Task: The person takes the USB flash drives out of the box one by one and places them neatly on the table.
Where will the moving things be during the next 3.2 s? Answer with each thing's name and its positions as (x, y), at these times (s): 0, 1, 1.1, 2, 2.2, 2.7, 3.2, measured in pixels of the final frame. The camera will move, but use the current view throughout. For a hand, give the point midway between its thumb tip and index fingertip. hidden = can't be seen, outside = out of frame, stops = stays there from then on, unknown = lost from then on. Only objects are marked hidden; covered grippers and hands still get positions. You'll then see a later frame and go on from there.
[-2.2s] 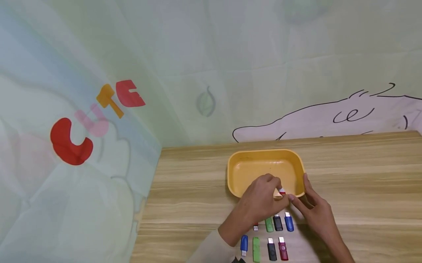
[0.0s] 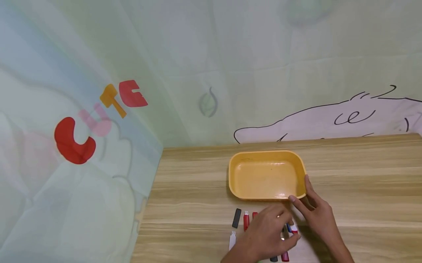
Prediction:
red and white USB flash drive: (294, 229) (296, 247) (297, 249) (295, 255) stops
left hand: (287, 228) (290, 247) (291, 248) (292, 254) stops

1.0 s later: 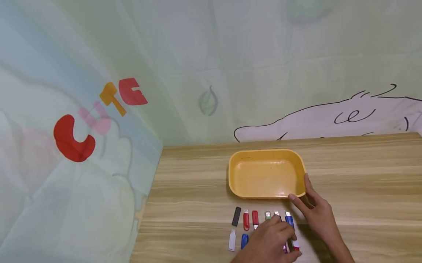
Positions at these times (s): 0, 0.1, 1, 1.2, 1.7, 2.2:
red and white USB flash drive: (295, 245) (296, 247) (295, 253) stops

